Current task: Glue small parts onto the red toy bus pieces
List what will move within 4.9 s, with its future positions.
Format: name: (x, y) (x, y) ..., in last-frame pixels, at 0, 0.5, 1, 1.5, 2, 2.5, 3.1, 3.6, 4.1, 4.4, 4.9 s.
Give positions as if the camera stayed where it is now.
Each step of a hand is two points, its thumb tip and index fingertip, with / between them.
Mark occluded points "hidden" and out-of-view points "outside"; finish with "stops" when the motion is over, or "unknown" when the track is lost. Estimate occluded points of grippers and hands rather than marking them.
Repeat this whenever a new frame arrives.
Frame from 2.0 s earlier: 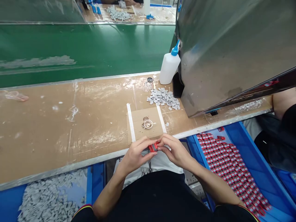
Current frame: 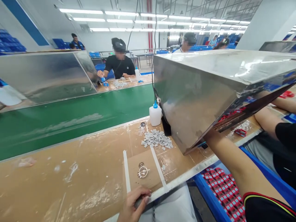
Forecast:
red toy bus piece: hidden hidden hidden (161, 210) (142, 207) (142, 195) (143, 191) stops
thin wooden glue stick: (146, 170) (146, 170) (146, 170) (146, 170) (146, 170) (146, 171) (148, 168) (148, 183) (146, 186) stops
slim gray metal tool: (140, 200) (138, 203) (138, 207) (148, 215) (134, 217) hidden hidden hidden hidden hidden hidden
left hand: (148, 197)/(150, 197) (146, 197)/(149, 197) (147, 203)/(151, 204) (160, 221)/(162, 195) (149, 209)/(148, 189) (147, 200)/(145, 189) (146, 195)/(146, 187) stops

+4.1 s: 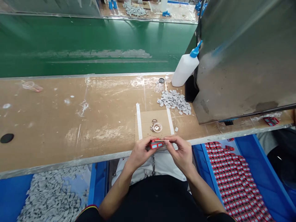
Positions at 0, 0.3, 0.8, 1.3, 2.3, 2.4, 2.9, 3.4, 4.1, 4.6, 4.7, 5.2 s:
red toy bus piece: (157, 144) (157, 144) (157, 144) (156, 144) (156, 147) (158, 147) (157, 148) (156, 150) (157, 153) stops
thin wooden glue stick: (162, 141) (161, 141) (161, 141) (161, 127) stops
small gray plastic part: hidden hidden hidden hidden (183, 115) (171, 137) (159, 144) (159, 145) hidden hidden hidden hidden
left hand: (158, 146)/(159, 141) (158, 147)/(159, 141) (158, 147)/(159, 141) (158, 147)/(158, 141) (157, 148)/(160, 136) (157, 149)/(161, 138) (158, 150)/(158, 145) (157, 150)/(157, 149) (156, 151)/(158, 152) (156, 151)/(158, 153) (157, 151)/(158, 152) (155, 151)/(159, 155)
right hand: (166, 140)/(163, 141) (164, 142)/(163, 143) (165, 140)/(164, 141) (166, 125)/(163, 120) (182, 116)/(178, 117) (172, 133)/(170, 134) (158, 142)/(159, 146) (161, 148)/(157, 152) (160, 152)/(162, 155) (157, 151)/(161, 154) (157, 151)/(161, 154) (157, 153)/(163, 156)

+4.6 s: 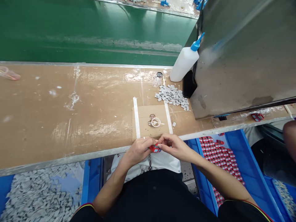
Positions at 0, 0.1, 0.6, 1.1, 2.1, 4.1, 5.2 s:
left hand: (154, 146)/(156, 147) (155, 146)/(156, 147) (153, 146)/(157, 149) (157, 156)/(156, 147) (158, 152)/(158, 143) unknown
right hand: (156, 145)/(159, 148) (156, 145)/(159, 148) (156, 148)/(161, 150) (158, 152)/(157, 141) (159, 153)/(162, 143) unknown

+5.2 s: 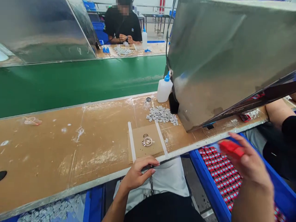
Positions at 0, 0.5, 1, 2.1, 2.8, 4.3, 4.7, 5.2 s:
red toy bus piece: hidden (161, 171) (147, 160) (145, 156) (146, 157) stops
thin wooden glue stick: (151, 142) (151, 142) (151, 142) (152, 143) (149, 153) (151, 140) stops
left hand: (156, 170)/(160, 165) (162, 171)/(165, 160) (149, 163)/(147, 158) (147, 158)/(147, 154) (147, 159)/(148, 155) stops

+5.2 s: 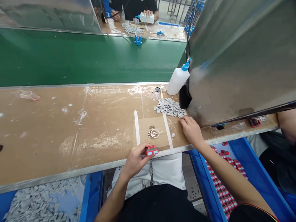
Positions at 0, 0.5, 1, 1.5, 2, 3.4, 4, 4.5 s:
red toy bus piece: (152, 151) (152, 151) (153, 152) (154, 155) (154, 155) (154, 158) (162, 162) (165, 161)
small gray plastic part: hidden hidden (177, 117) (157, 150) (155, 150) hidden hidden hidden
left hand: (154, 153)/(154, 149) (154, 153)/(154, 149) (153, 153)/(156, 146) (153, 156)/(155, 148) (153, 157)/(154, 151) (152, 160)/(154, 156) (158, 164)/(159, 168) (165, 167)/(166, 156)
right hand: (182, 123)/(178, 123) (180, 120)/(175, 120) (179, 119)/(176, 120) (155, 148)/(156, 152) (156, 149)/(156, 153) (154, 162)/(153, 151) (161, 167)/(158, 158) (169, 164)/(167, 162)

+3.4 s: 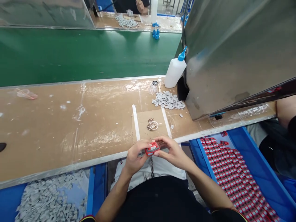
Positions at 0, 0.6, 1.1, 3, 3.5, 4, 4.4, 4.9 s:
red toy bus piece: (153, 148) (160, 150) (163, 150) hidden hidden hidden hidden hidden
red toy bus piece: hidden hidden hidden hidden (217, 142) (171, 151) (164, 150) (153, 141)
slim gray metal tool: (152, 149) hidden hidden hidden (174, 149) (163, 153) (154, 156) hidden
left hand: (152, 150)/(153, 146) (157, 153)/(158, 156) (164, 156)/(165, 145) unknown
right hand: (152, 151)/(152, 142) (160, 155)/(156, 147) (167, 152)/(165, 150) unknown

